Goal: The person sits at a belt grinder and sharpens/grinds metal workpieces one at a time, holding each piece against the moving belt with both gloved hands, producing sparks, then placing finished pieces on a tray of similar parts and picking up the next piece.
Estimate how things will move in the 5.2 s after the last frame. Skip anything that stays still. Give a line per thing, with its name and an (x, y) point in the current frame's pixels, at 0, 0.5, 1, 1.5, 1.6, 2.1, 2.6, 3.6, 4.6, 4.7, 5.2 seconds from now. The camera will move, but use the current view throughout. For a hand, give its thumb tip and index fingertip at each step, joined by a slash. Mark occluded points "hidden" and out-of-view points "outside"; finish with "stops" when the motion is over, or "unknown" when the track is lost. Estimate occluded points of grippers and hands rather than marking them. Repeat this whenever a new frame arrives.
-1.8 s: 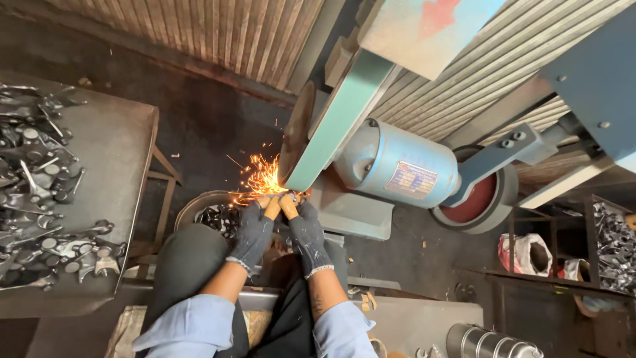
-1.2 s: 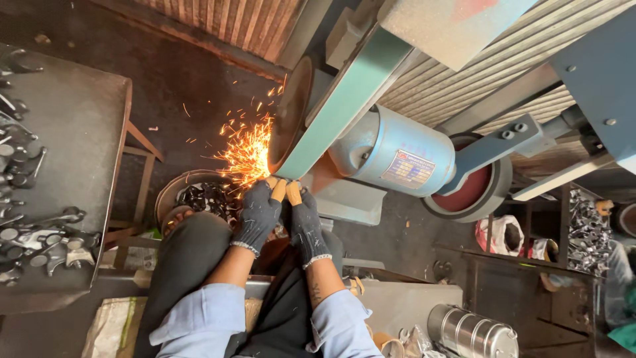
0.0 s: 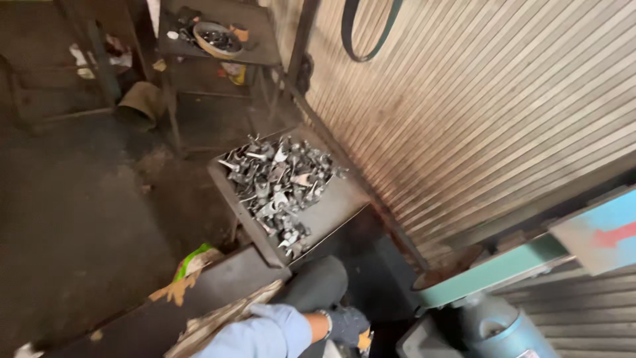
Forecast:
forked metal workpiece: hidden hidden hidden hidden hidden (372, 345) (400, 345) (405, 327) (410, 316) (408, 314) (402, 330)
left hand: (375, 350)/(368, 342) outside/(363, 354) outside/(365, 349) (367, 352)/(367, 346) (367, 349)/(370, 346) (348, 354)/(355, 334) outside/(404, 336) (406, 335)/(414, 330) (416, 309)/(418, 320) (410, 319)/(414, 324) (396, 340)/(402, 333)
right hand: (324, 328)/(342, 297) outside outside outside/(314, 333) outside/(387, 341) (370, 352)/(372, 345) (392, 355)/(395, 351) (390, 328)/(402, 315) (422, 318)/(411, 303) (412, 310)/(403, 302) (407, 334)/(397, 327)

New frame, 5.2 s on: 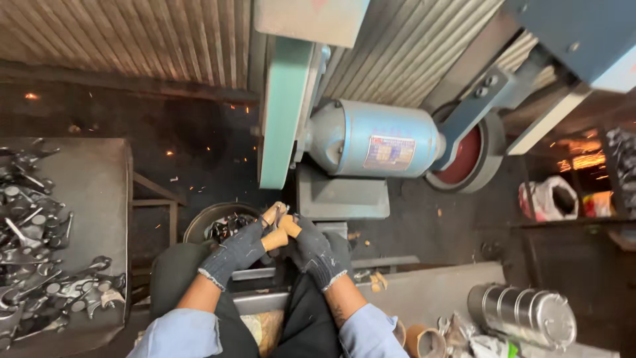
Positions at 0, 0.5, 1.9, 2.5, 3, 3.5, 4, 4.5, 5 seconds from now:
forked metal workpiece: (279, 216) (279, 190) hidden hidden hidden hidden hidden hidden hidden
forked metal workpiece: hidden hidden (251, 240) (267, 194) (267, 193) (285, 197) (291, 217) (282, 210) (279, 195)
left hand: (282, 232)/(283, 214) (275, 198)/(271, 196) (245, 252)/(239, 236) (265, 212)/(255, 208) (266, 200)/(272, 193) (282, 201)/(279, 194) (278, 237)/(276, 224) (274, 226)/(279, 214) (275, 206)/(274, 200)
right hand: (284, 217)/(274, 218) (273, 190)/(268, 196) (260, 247)/(249, 241) (273, 183)/(256, 185) (275, 196)/(277, 199) (293, 199)/(287, 197) (284, 223)/(294, 203) (284, 213)/(281, 204) (277, 201)/(278, 208)

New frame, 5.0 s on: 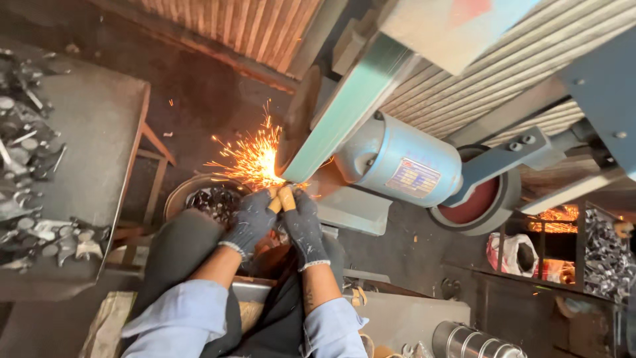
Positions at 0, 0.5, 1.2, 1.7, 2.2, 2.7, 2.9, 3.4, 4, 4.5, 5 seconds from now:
forked metal workpiece: (285, 187) (280, 191) (284, 181) (300, 188) (275, 221) (279, 198) (281, 194) (284, 220) (282, 196) (283, 211) (273, 181)
left hand: (278, 197)/(278, 190) (279, 197)/(284, 188) (269, 191)/(271, 177) (298, 196)/(293, 194) (270, 246)/(265, 219) (283, 191)/(288, 196) (283, 199)/(289, 195) (281, 250)/(272, 205) (289, 189)/(293, 193) (291, 228)/(296, 205) (260, 193)/(260, 181)
right hand: (282, 193)/(279, 199) (260, 209)/(268, 191) (288, 189)/(280, 186) (307, 191)/(302, 193) (280, 238)/(287, 235) (269, 204)/(274, 188) (275, 198)/(269, 188) (272, 240)/(274, 219) (278, 206)/(278, 191) (291, 218)/(278, 203) (275, 187)/(270, 194)

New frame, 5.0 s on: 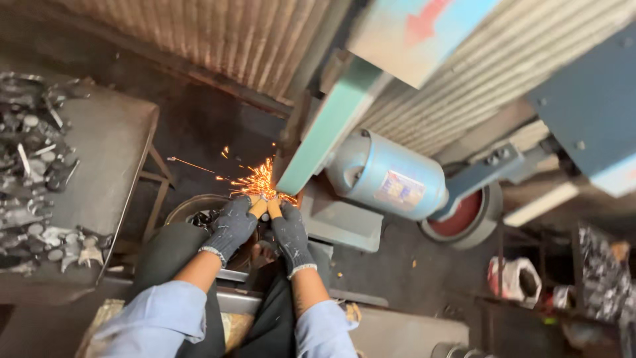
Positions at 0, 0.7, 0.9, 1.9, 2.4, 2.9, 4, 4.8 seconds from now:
forked metal workpiece: (269, 198) (292, 197) (304, 199) hidden hidden hidden hidden hidden
forked metal workpiece: hidden hidden hidden (91, 161) (170, 171) (273, 207) (276, 200) (296, 207)
left hand: (257, 208)/(257, 198) (298, 212)/(300, 211) (290, 215)/(288, 208) (69, 187)/(63, 182) (166, 176)/(156, 157) (263, 222)/(263, 213) (274, 199)/(275, 195) (291, 215)/(294, 207)
right hand: (271, 203)/(267, 210) (313, 197)/(302, 195) (316, 199)/(302, 197) (219, 280)/(222, 264) (218, 248)/(223, 231) (279, 216)/(262, 209) (283, 202)/(276, 199) (301, 213)/(303, 209)

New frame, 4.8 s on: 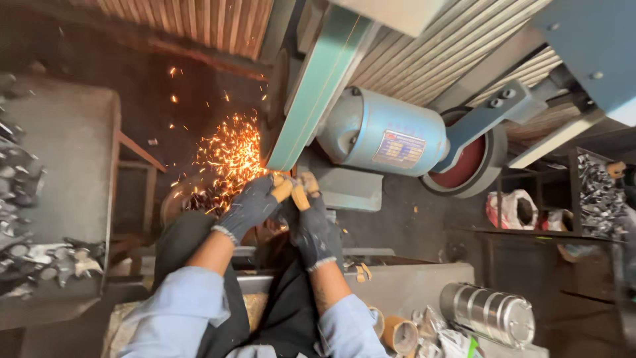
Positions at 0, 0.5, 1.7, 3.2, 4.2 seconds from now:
forked metal workpiece: (290, 179) (279, 181) (282, 177) (288, 179) (273, 187)
left hand: (286, 188)/(288, 178) (271, 197)/(273, 185) (274, 191)/(284, 187) (287, 190)/(285, 185) (280, 186)/(286, 187)
right hand: (296, 184)/(297, 179) (277, 189)/(278, 177) (273, 183)/(274, 179) (297, 188)/(292, 186) (264, 202)/(266, 182)

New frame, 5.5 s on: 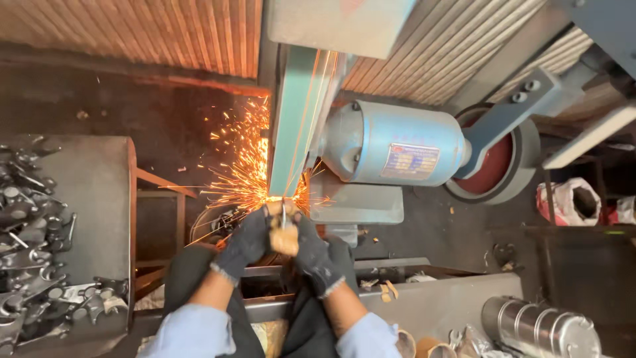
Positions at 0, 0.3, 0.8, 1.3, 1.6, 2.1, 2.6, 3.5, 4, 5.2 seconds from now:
forked metal workpiece: (283, 214) (294, 214) (292, 195) (296, 192) (299, 200) hidden hidden hidden hidden hidden
forked metal workpiece: hidden hidden hidden hidden hidden (111, 240) (277, 211) (283, 194) (303, 195) (286, 196)
left hand: (285, 206)/(293, 211) (292, 236)/(292, 207) (284, 209)/(281, 197) (316, 204)/(311, 200) (240, 218)/(227, 199) (94, 247)/(71, 230) (273, 226)/(268, 232) (277, 204)/(274, 193) (298, 203)/(293, 201) (285, 205)/(283, 198)
right hand: (278, 228)/(275, 214) (296, 219)/(288, 218) (292, 200)/(288, 201) (306, 186)/(297, 181) (302, 217)/(301, 198) (225, 268)/(222, 255) (281, 212)/(267, 216) (290, 196)/(286, 196) (312, 195)/(309, 194) (286, 200)/(285, 202)

